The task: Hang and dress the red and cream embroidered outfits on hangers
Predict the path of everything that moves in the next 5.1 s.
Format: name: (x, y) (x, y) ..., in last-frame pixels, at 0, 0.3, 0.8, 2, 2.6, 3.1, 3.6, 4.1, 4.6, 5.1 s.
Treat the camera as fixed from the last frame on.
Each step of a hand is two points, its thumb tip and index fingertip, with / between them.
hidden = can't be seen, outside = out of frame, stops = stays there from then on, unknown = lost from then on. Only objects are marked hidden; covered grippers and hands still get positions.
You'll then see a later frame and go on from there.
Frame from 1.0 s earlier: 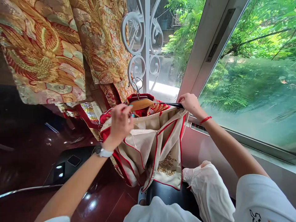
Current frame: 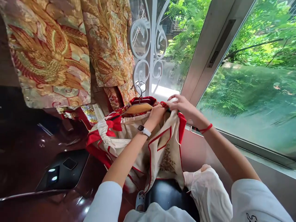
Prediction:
left hand: (164, 111)/(168, 111) (143, 118)/(148, 115) (101, 122)/(98, 128) (108, 141)/(107, 141) (142, 159)/(142, 155) (144, 167)/(145, 164) (146, 169)/(144, 164) (142, 162)/(142, 157) (142, 148)/(145, 146) (139, 145)/(141, 142)
right hand: (168, 109)/(168, 101) (170, 121)/(170, 114) (170, 116)/(174, 119) (164, 137)/(164, 137) (147, 156)/(146, 154) (146, 163)/(145, 163) (144, 167)/(148, 171) (141, 148)/(144, 152) (141, 144)/(143, 149) (144, 133)/(147, 139)

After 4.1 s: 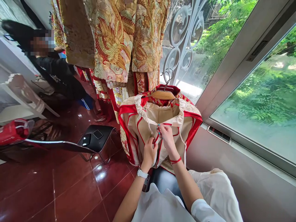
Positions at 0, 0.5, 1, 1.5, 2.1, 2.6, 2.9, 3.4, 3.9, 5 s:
cream skirt with red trim and drawstring: (158, 131) (159, 129) (158, 127) (159, 129) (158, 126) (158, 127) (156, 127) (154, 128) (152, 126) (157, 127)
left hand: (155, 143)/(156, 139) (157, 131)/(159, 131) (156, 127)/(157, 126) (140, 98)/(138, 104) (145, 94)/(147, 101) (131, 94)/(128, 98) (140, 97)/(136, 100) (131, 84)/(129, 87) (116, 80)/(112, 74) (162, 125)/(160, 122)
right hand: (158, 128)/(160, 132) (159, 125)/(159, 130) (163, 117)/(164, 122) (184, 102)/(187, 107) (178, 100)/(179, 105) (185, 104)/(185, 101) (154, 97)/(148, 96) (142, 93)/(140, 90) (142, 91)/(137, 87) (163, 124)/(161, 120)

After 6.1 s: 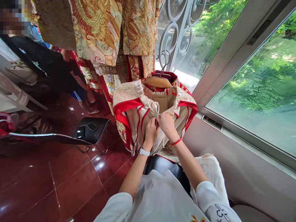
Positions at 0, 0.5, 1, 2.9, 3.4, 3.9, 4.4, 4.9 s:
left hand: (158, 124)/(160, 120) (159, 124)/(161, 121) (156, 130)/(157, 127) (147, 158)/(147, 163) (144, 83)/(138, 84) unknown
right hand: (160, 117)/(159, 122) (159, 116)/(163, 116) (166, 110)/(168, 115) (147, 99)/(151, 104) (147, 100)/(152, 106) (148, 98)/(153, 105) (147, 96)/(152, 105) (151, 106)/(156, 113)

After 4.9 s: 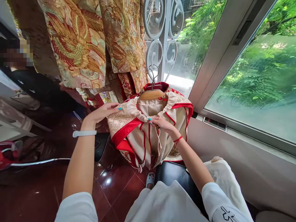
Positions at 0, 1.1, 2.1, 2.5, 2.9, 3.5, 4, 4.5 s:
left hand: (123, 109)/(122, 108) (154, 142)/(153, 151) (148, 138)/(151, 146) (144, 126)/(149, 115) (156, 115)/(160, 114) (74, 150)/(76, 153) (141, 127)/(139, 121) (140, 122)/(134, 130)
right hand: (146, 120)/(153, 125) (142, 116)/(147, 120) (148, 129)/(145, 125) (156, 123)/(151, 127) (160, 122)/(155, 124) (172, 116)/(169, 117) (165, 121)/(163, 118) (171, 116)/(168, 117)

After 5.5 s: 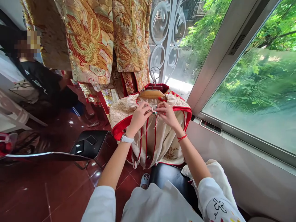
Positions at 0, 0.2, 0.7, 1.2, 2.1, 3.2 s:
cream and gold embroidered jacket: (210, 178) (210, 178) (210, 178) (210, 178) (216, 195) (159, 198)
left hand: (151, 113)/(153, 113) (143, 113)/(145, 115) (145, 118)/(142, 119) (143, 121)/(143, 122) (136, 163)/(135, 160) (155, 183)/(155, 178)
right hand: (155, 111)/(153, 114) (167, 106)/(164, 110) (168, 108)/(168, 113) (174, 114)/(174, 118) (232, 190)/(233, 198) outside

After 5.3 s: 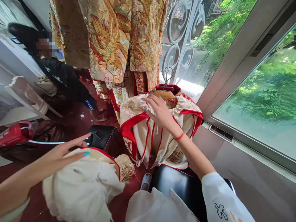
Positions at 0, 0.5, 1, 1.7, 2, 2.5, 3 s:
cream skirt with red trim and drawstring: (160, 131) (156, 129) (158, 132) (170, 126) stops
cream and gold embroidered jacket: hidden (90, 152) (106, 137) (128, 118) (126, 119) (127, 132) (135, 132)
right hand: (148, 111)/(143, 101) (136, 110)/(137, 106) (137, 109)/(138, 106) (141, 100)/(134, 97) (138, 102)/(133, 100) stops

